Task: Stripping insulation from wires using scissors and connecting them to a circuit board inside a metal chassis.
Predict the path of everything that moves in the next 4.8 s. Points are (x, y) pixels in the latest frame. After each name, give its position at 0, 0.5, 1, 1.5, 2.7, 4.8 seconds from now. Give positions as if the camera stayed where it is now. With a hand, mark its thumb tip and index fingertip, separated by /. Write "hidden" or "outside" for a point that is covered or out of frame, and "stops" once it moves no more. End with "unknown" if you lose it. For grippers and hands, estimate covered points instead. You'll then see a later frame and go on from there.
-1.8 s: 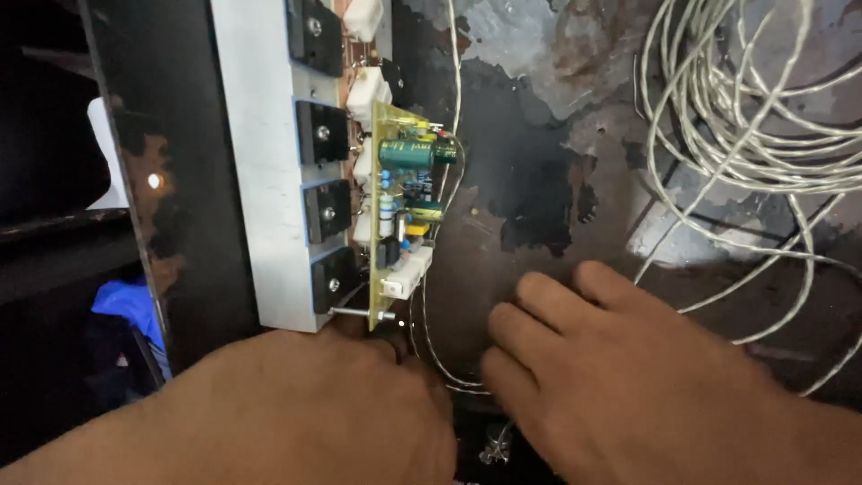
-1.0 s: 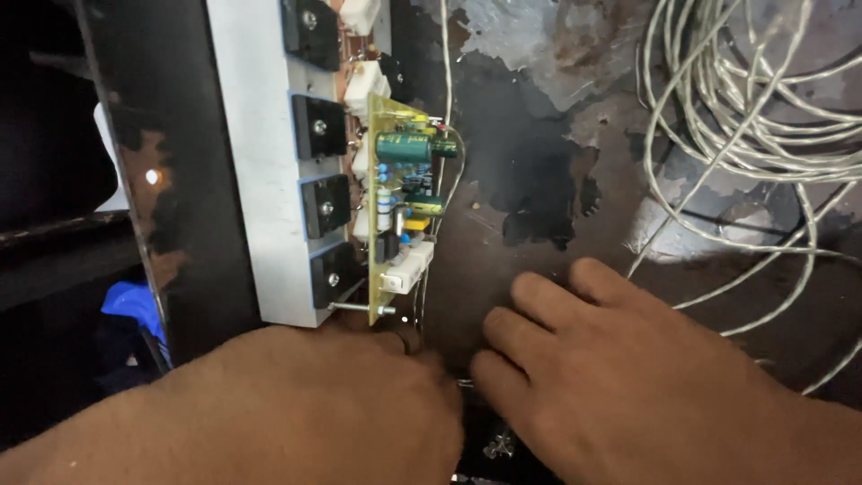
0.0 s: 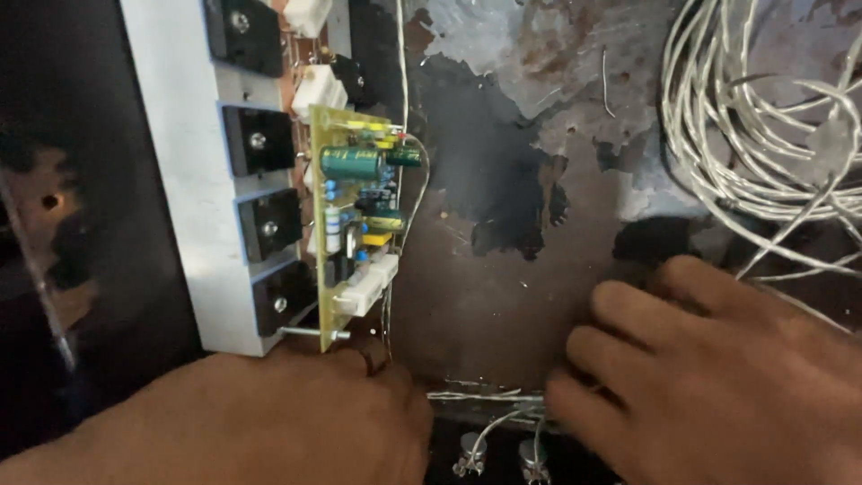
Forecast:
left hand: (428, 472)/(380, 464) (406, 465)/(376, 444) outside/(374, 468) (399, 454)/(380, 450) (402, 428)/(403, 434) unknown
right hand: (571, 417)/(597, 394) (546, 444)/(562, 405) (533, 466)/(543, 437) outside outside outside

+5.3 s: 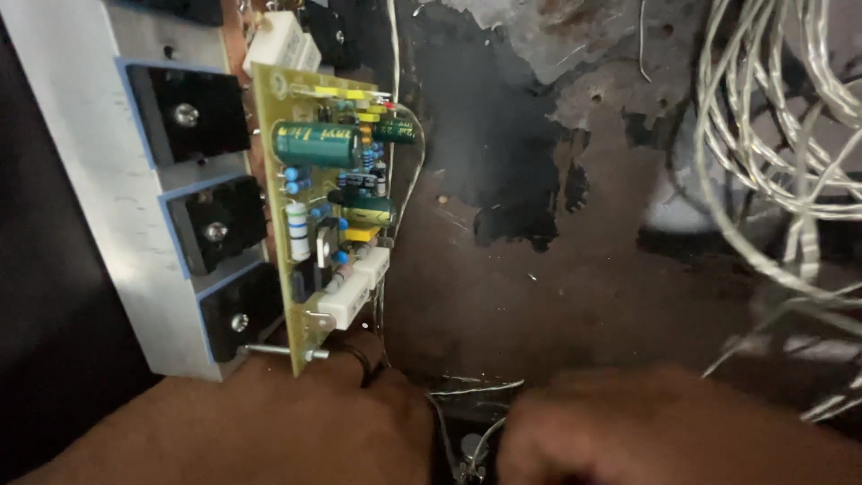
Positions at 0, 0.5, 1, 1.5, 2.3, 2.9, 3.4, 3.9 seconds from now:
long silver insulated wire: (435, 404) (436, 391) (435, 394) (438, 396) (438, 393) (436, 395) (438, 396) (649, 429)
right hand: outside (566, 468)/(584, 430) (543, 473)/(568, 418) outside/(544, 423) outside (549, 484)/outside outside (672, 481)/(676, 477)

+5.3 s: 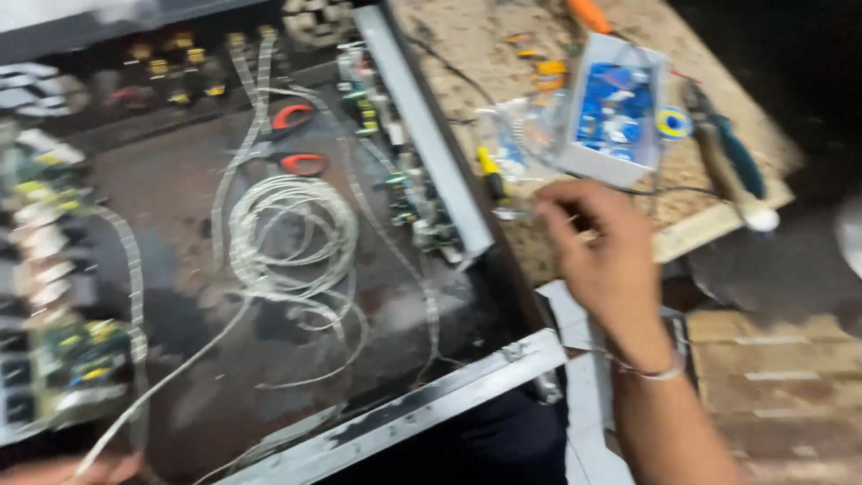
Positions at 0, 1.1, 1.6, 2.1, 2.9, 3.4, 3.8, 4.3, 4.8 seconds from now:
scissors with black and red handles: (279, 143) (213, 215) (212, 448) (286, 439) (272, 290) (274, 284) (271, 300) (276, 310) (283, 306)
right hand: (533, 209)/(531, 205) (222, 322)/(232, 270) outside/(237, 473) outside/(288, 458) (242, 363)/(274, 280) (257, 298)/(286, 263) (242, 333)/(283, 277) stops

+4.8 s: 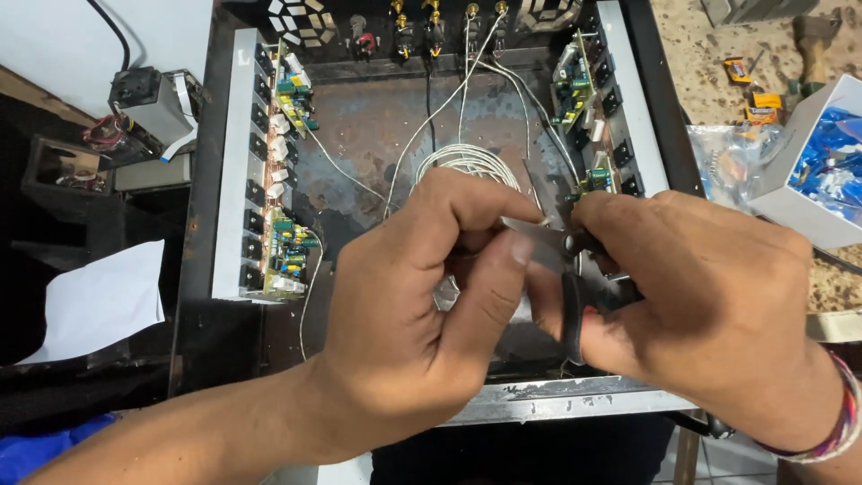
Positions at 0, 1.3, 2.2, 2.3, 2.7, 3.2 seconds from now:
scissors with black and red handles: (572, 253) (567, 260) (559, 261) (561, 263) (568, 267) (630, 191)
long silver insulated wire: (399, 164) (397, 171) (391, 180) (393, 179) (398, 183) (396, 169)
left hand: (518, 244)/(528, 228) (545, 263)/(541, 273) (514, 252)/(523, 254) (514, 254)/(524, 257) (559, 276)/(533, 291) (527, 216)/(501, 240)
right hand: (535, 267)/(583, 224) (548, 289)/(580, 251) (523, 292)/(563, 245) (522, 295)/(562, 247) (532, 296)/(572, 257) (548, 225)/(601, 209)

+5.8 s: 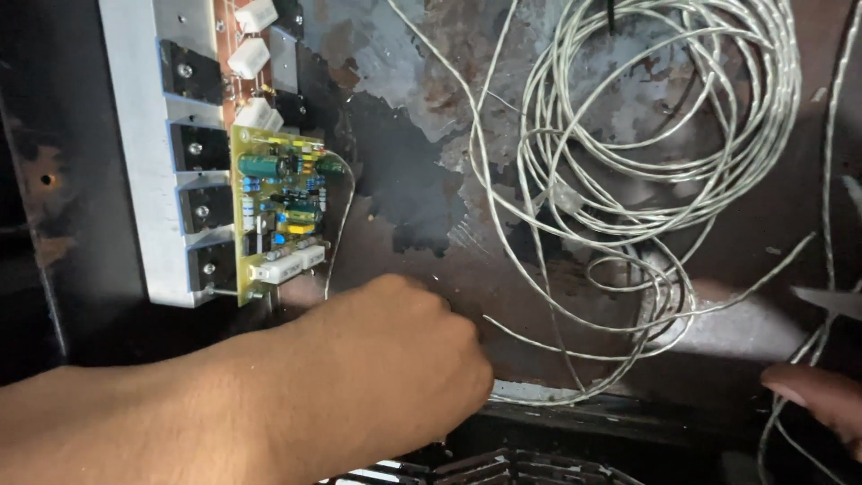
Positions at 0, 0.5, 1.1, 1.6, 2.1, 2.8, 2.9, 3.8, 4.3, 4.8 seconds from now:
left hand: (419, 385)/(414, 407) (438, 378)/(431, 395) unknown

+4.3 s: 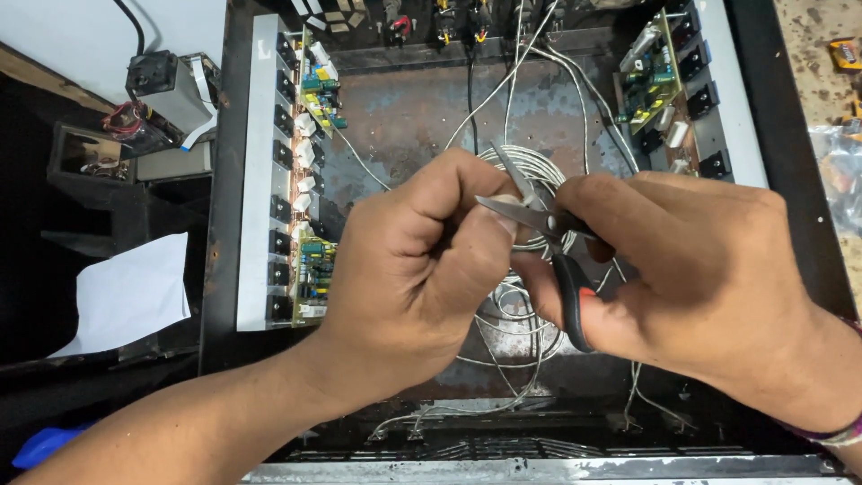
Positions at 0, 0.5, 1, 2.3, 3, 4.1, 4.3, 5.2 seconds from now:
scissors with black and red handles: (556, 228) (554, 223) (559, 224) (562, 209) (600, 196) (650, 185) (639, 128) (560, 256)
short silver insulated wire: (523, 201) (514, 194) (492, 223) (495, 198) (451, 171) (547, 224) (555, 240) (531, 217)
left hand: (511, 215)/(523, 235) (498, 208)/(510, 226) (559, 238)/(528, 246) (533, 219)/(504, 225) (474, 186)/(485, 194) (537, 239)/(536, 247) (543, 253)/(544, 263) (529, 228)/(531, 233)
right hand: (527, 259)/(565, 222) (528, 251)/(563, 218) (533, 252)/(576, 250) (541, 242)/(581, 242) (533, 241)/(588, 191) (577, 218)/(608, 164) (609, 151)/(646, 120) (583, 286)/(540, 195)

